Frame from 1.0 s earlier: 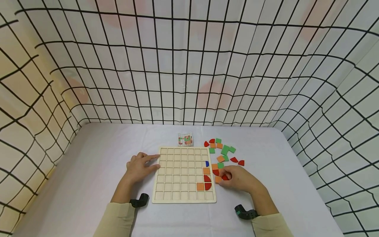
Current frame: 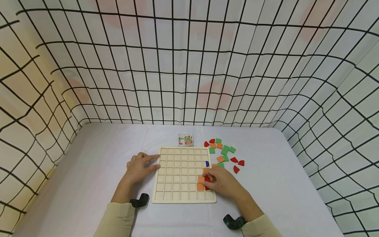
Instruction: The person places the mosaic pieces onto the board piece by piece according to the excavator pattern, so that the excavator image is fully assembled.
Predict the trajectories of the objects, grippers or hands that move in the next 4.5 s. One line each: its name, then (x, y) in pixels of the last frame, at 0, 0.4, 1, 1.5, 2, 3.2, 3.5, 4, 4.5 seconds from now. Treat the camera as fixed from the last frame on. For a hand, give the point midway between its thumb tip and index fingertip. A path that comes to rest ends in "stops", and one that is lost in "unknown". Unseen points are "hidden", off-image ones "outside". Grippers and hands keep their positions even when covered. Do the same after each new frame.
green square tile: (221, 165) (221, 165) (221, 165) (221, 165) (220, 166) (220, 166) (221, 166) (212, 166) (202, 171)
right hand: (205, 181) (205, 180) (204, 179) (206, 176) (224, 165) (224, 167) (225, 167) (215, 168) (206, 172)

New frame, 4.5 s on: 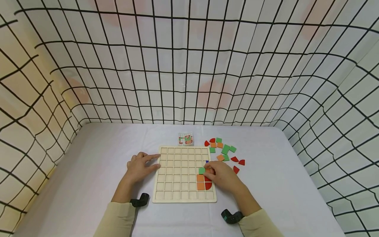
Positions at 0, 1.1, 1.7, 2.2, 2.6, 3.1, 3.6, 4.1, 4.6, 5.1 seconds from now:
green square tile: (226, 157) hidden (226, 157) (226, 159) (226, 159) (225, 157) (216, 159) (206, 162) (200, 163) (199, 163)
right hand: (206, 172) (217, 162) (229, 158) (229, 160) (230, 160) (229, 158) (220, 161) (210, 164) (204, 164) (202, 164)

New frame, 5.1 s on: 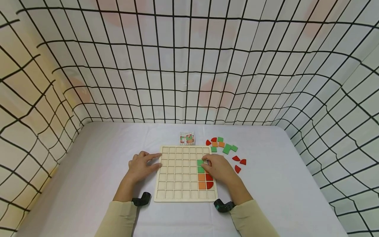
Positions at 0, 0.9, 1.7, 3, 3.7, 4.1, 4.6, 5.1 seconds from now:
red quarter-circle tile: (236, 158) hidden hidden (233, 158) (233, 158) (226, 155) (211, 156) (200, 156)
right hand: (204, 163) (216, 157) (236, 156) (235, 159) (234, 158) (227, 157) (212, 157) (200, 156)

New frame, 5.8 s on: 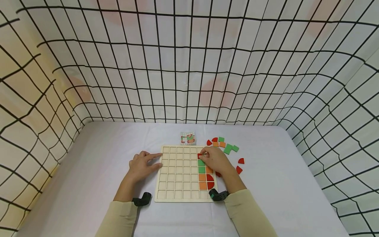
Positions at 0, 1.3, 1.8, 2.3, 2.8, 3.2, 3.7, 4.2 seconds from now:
orange square tile: (223, 144) (222, 144) (222, 145) (212, 148) (197, 156) (194, 157) stops
right hand: (202, 156) (226, 144) (226, 146) (215, 149) (200, 157) stops

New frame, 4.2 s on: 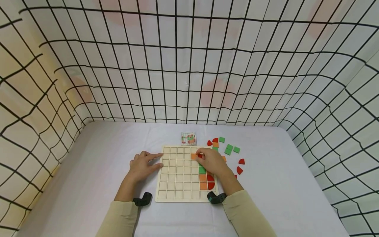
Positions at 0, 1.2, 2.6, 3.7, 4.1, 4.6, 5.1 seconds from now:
red quarter-circle tile: (210, 143) (210, 143) (205, 148) (195, 163) stops
right hand: (198, 157) (214, 142) (208, 149) (198, 163) (197, 163) (204, 158) (226, 152)

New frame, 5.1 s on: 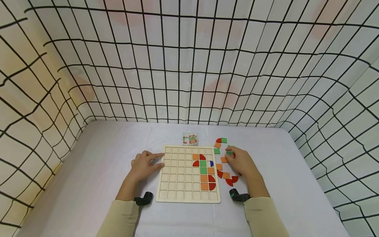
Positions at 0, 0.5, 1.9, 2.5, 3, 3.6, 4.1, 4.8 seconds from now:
green square tile: (230, 153) (229, 153) (216, 155) (200, 169) (196, 170) stops
right hand: (227, 153) (233, 154) (220, 158) (205, 170) (200, 172) (213, 163) (229, 159) (228, 161)

